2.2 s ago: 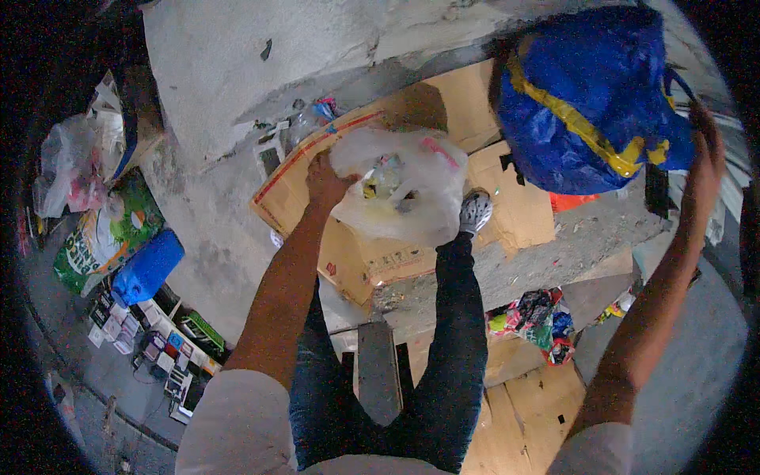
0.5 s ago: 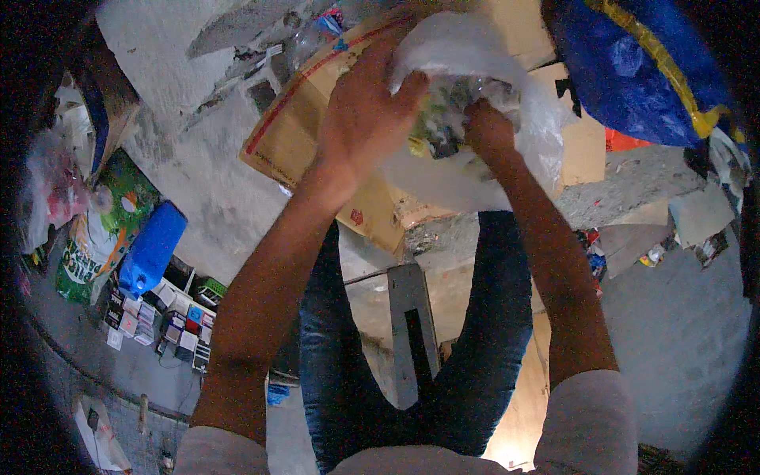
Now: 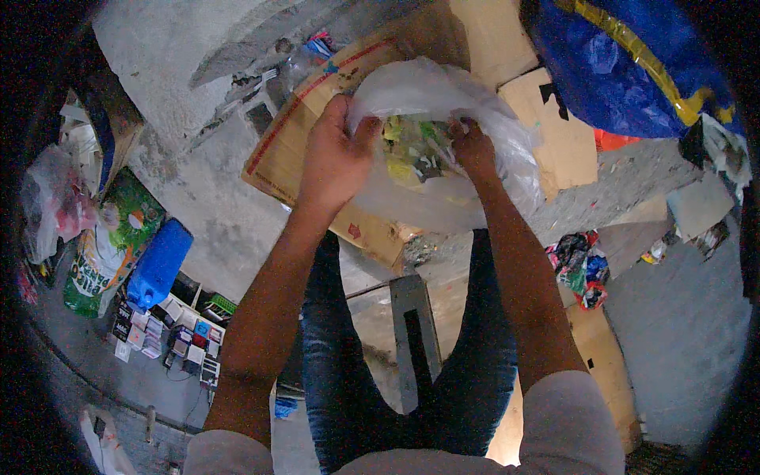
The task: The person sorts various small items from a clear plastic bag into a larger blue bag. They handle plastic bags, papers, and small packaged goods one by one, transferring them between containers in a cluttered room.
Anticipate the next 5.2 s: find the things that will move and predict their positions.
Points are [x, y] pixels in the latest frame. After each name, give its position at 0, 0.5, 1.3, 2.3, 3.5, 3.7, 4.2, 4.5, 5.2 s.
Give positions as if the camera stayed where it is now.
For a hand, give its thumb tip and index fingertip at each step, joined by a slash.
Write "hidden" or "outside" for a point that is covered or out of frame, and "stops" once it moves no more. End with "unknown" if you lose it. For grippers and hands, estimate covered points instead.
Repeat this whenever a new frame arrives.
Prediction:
green plastic bag: [430, 133] [431, 136] [447, 154] [414, 162] [371, 190] [380, 188] [374, 186] [379, 179] [391, 225]
pale yellow paper: hidden hidden [428, 130] [415, 120] [395, 126] [405, 123] [397, 127] [412, 119] [401, 164]
bubble wrap and white sheet: hidden hidden hidden [442, 246] [610, 254] [621, 258] hidden hidden hidden
clear pouch with handwriting: hidden hidden hidden hidden [424, 227] [426, 221] [438, 210] [440, 204] [518, 253]
left hand: [372, 122]/[362, 117] [384, 102]/[371, 91] [368, 110]/[353, 98] [403, 168]/[399, 144] [342, 195]/[359, 188] [350, 191]/[370, 185] [356, 195]/[367, 177] [349, 180]/[370, 176] [360, 227]/[382, 186]
right hand: [449, 132]/[459, 123] [433, 139]/[445, 113] [477, 161]/[478, 142] [480, 185]/[472, 174] [580, 223]/[574, 230] [584, 215]/[575, 228] unknown

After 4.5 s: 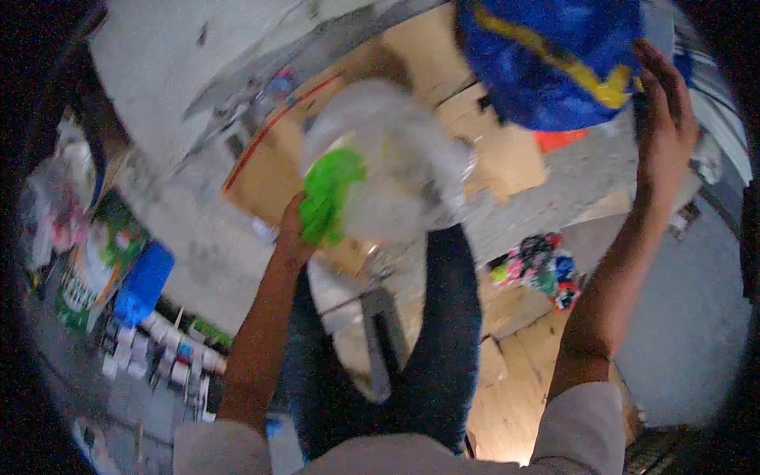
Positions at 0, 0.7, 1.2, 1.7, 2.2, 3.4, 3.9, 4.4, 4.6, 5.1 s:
translucent white plastic bag: [386, 160] [386, 160] [386, 160] [386, 160] [386, 160] [396, 169] [387, 161] [369, 179] [372, 179] [389, 179]
green plastic bag: [329, 194] [337, 228] [326, 216] [272, 213] [335, 208] hidden hidden hidden hidden hidden
pale yellow paper: [354, 142] [342, 179] [415, 180] [462, 214] [357, 330] hidden hidden hidden hidden hidden
clear pouch with handwriting: [382, 211] [456, 247] [453, 244] [493, 241] [339, 288] hidden hidden hidden hidden hidden
large white sheet with clear wrap: hidden hidden hidden hidden hidden [370, 149] [357, 130] [369, 136] [374, 139] [367, 133]
left hand: [305, 196]/[323, 192] [314, 232]/[328, 198] [292, 238]/[299, 202] [241, 231]/[260, 214] [320, 235]/[321, 227] [341, 134]/[330, 117] [337, 130]/[338, 112] [323, 129]/[324, 117] [324, 127]/[324, 116] [340, 131]/[341, 118]
right hand: [611, 96]/[604, 74] [429, 225]/[426, 214] [457, 193]/[447, 188] [464, 206]/[453, 198] [332, 240]/[331, 218] [633, 79]/[640, 65] [361, 133]/[380, 132] [419, 158]/[428, 140] [392, 163]/[399, 150] [356, 148]/[382, 126]

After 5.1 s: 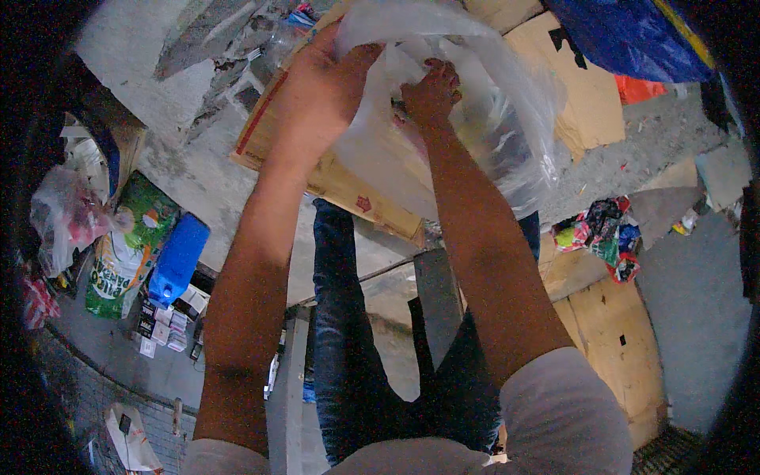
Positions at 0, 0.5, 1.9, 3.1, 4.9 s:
translucent white plastic bag: [457, 113] [447, 106] [430, 99] [442, 98] [453, 78]
large white sheet with clear wrap: [416, 65] [409, 71] [587, 181] hidden hidden
left hand: [375, 47]/[375, 32] [370, 53]/[368, 39] [380, 63]/[348, 47] [392, 44]/[357, 31] [460, 5]/outside
right hand: [403, 85]/[433, 58] [403, 92]/[445, 58] [572, 205]/[583, 173] unknown

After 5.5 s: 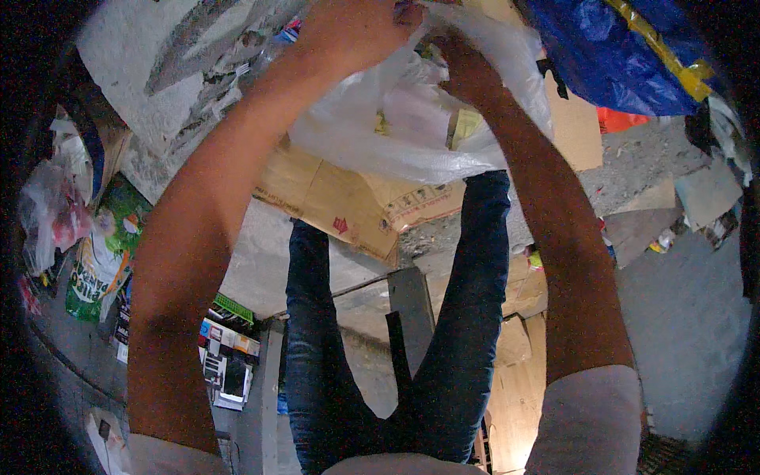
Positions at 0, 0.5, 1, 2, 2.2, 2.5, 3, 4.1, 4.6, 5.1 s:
translucent white plastic bag: [416, 104] [427, 135] [427, 108] [400, 126] stops
white paper sheets: hidden hidden [417, 183] [296, 247] [273, 231] [267, 232] [240, 247] [241, 261] [236, 237] [605, 17]
clear wrapper with pink label: hidden hidden [484, 239] [374, 270] [370, 268] [359, 265] [344, 261] [303, 253] [289, 254] hidden
green and white product package: hidden hidden [400, 174] [400, 174] [400, 174] [400, 174] [400, 174] [381, 116] [410, 216] hidden
left hand: [418, 5]/[398, 1] [412, 54]/[397, 41] [390, 134]/[372, 91] [283, 222]/[294, 214] [283, 233]/[295, 220] [301, 221]/[315, 211] [261, 237]/[284, 220] [242, 256]/[270, 228] [247, 236]/[259, 219] unknown
right hand: [438, 71]/[427, 48] [427, 136]/[429, 119] [474, 176]/[468, 160] [436, 207]/[402, 220] [429, 210]/[396, 221] [412, 230]/[388, 220] [409, 242]/[406, 229] [368, 112]/[382, 108] [416, 199]/[400, 175] [686, 202]/[686, 123]

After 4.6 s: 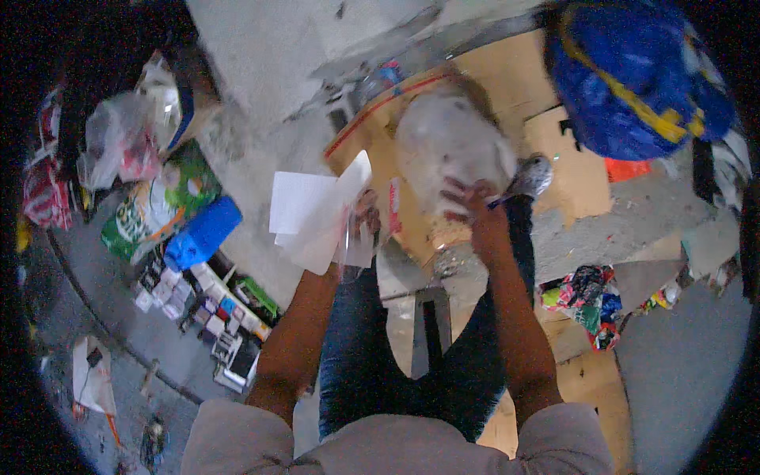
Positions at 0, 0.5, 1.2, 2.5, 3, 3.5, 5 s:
translucent white plastic bag: [454, 148] [454, 148] [454, 148] [456, 173] [461, 164] [459, 156] [455, 141]
white paper sheets: [316, 211] [586, 90] [661, 71] hidden hidden hidden hidden
clear wrapper with pink label: [370, 223] [686, 72] [694, 69] hidden hidden hidden hidden
green and white product package: [469, 196] [681, 153] [629, 63] hidden hidden hidden hidden
left hand: [345, 201]/[355, 193] [670, 110]/[680, 95] unknown
right hand: [472, 190]/[462, 178] [617, 178]/[621, 141] [632, 90]/[631, 68] [447, 66]/[450, 54] unknown

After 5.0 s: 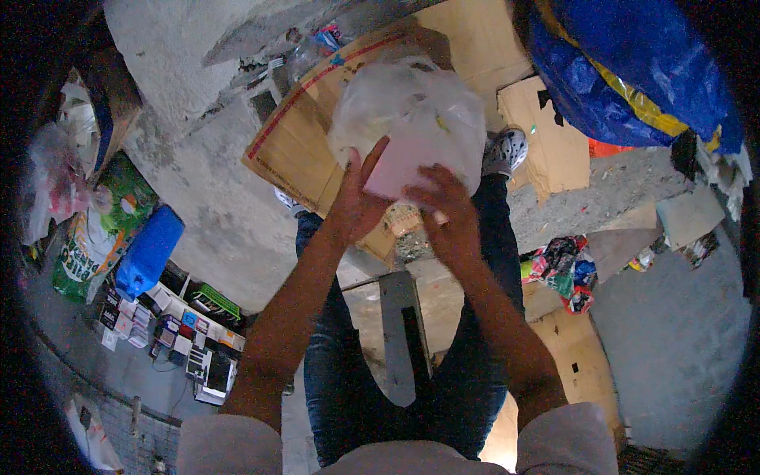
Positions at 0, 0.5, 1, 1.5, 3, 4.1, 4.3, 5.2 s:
translucent white plastic bag: [410, 119] [410, 119] [410, 119] [439, 126] [397, 162] [390, 148] stops
pink foam sheets: [406, 169] [397, 201] hidden hidden hidden hidden hidden hidden
small white foam piece: hidden hidden hidden hidden hidden [395, 158] [347, 179] [407, 254]
small translucent white sleeve: hidden hidden hidden hidden hidden [414, 219] [428, 199] [458, 240]
left hand: [373, 157]/[391, 141] [370, 199]/[372, 173] [353, 124]/[343, 112] [414, 118]/[386, 63] [382, 80]/[372, 74] [391, 177]/[385, 171] [350, 180]/[351, 177] [386, 279]/[392, 263]
right hand: [422, 207]/[413, 192] [409, 205]/[425, 176] unknown

